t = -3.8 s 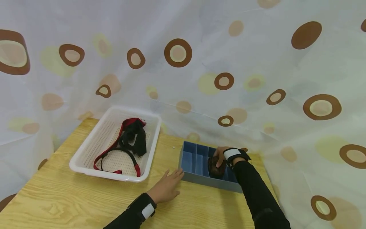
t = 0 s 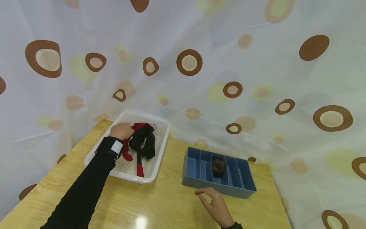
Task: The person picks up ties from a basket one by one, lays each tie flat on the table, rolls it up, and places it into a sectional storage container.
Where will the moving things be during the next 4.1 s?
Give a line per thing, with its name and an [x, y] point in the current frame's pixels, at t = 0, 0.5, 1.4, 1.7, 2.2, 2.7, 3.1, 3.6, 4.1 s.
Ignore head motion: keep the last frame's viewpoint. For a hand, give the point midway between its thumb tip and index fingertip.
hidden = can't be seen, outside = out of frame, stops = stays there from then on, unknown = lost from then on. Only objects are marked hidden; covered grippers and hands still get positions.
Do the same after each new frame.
red tie: [127, 146] [147, 138] [164, 158] [194, 168] [217, 175] [240, 193] [265, 213] [230, 188] [223, 201]
left hand: [138, 129] [152, 113] [195, 162] [189, 159] [178, 157] [157, 152] [196, 175] [209, 192] [183, 186]
right hand: [200, 190] [190, 185] [199, 169] [221, 178] [273, 178] unknown

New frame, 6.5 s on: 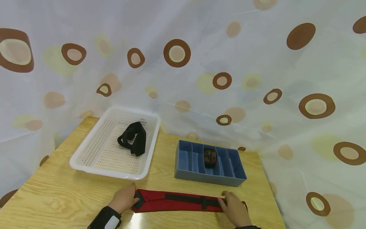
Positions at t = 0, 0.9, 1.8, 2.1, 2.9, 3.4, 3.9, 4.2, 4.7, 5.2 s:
red tie: [188, 202] [192, 202] [191, 202] [190, 202] [196, 202] stops
left hand: [143, 191] [157, 194] [155, 192] [151, 190] [166, 195] [161, 191] [166, 190] [169, 193] [165, 192] [173, 193]
right hand: [213, 195] [155, 198] [155, 202] [155, 202] [166, 199] [165, 203] [165, 202] [167, 203] [168, 203] [172, 197]

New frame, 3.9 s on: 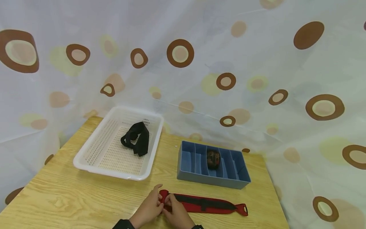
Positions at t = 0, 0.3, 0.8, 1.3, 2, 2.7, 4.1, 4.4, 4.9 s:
red tie: [198, 204] [198, 204] [198, 204] [197, 203] [198, 203] [196, 201] [192, 197] [198, 198] [182, 198]
left hand: [168, 191] [171, 194] [167, 193] [175, 194] [173, 192] [177, 193] [181, 200] [184, 201] [182, 194]
right hand: [167, 203] [169, 204] [170, 204] [174, 198] [176, 199] [179, 197] [181, 197] [183, 197] [183, 194]

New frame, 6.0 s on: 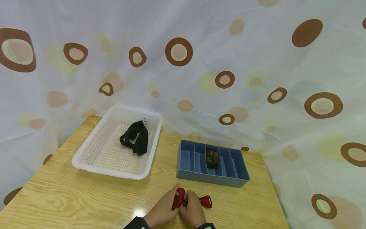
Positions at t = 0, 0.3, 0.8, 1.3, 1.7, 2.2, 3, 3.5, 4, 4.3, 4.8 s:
red tie: [179, 198] [182, 200] [186, 200] [185, 199] [183, 200] [180, 197] [184, 197] [189, 204] [189, 212] [188, 210] [184, 210]
left hand: [183, 193] [186, 195] [189, 197] [188, 196] [187, 193] [183, 191] [187, 196] [190, 201] [193, 206] [190, 202] [186, 204]
right hand: [187, 199] [190, 195] [190, 195] [190, 198] [189, 196] [185, 200] [186, 200] [191, 200] [194, 202] [193, 197] [188, 200]

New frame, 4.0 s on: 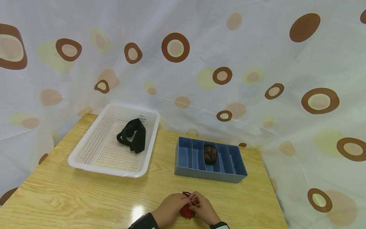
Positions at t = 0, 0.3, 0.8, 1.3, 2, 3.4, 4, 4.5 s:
red tie: [187, 209] [186, 207] [183, 207] [180, 205] [178, 202] [198, 142] [221, 145] [234, 150]
left hand: [191, 203] [189, 199] [184, 201] [188, 198] [183, 198] [185, 181] [186, 176] unknown
right hand: [192, 199] [191, 194] [187, 197] [184, 196] [181, 195] [202, 141] [224, 142] [239, 149]

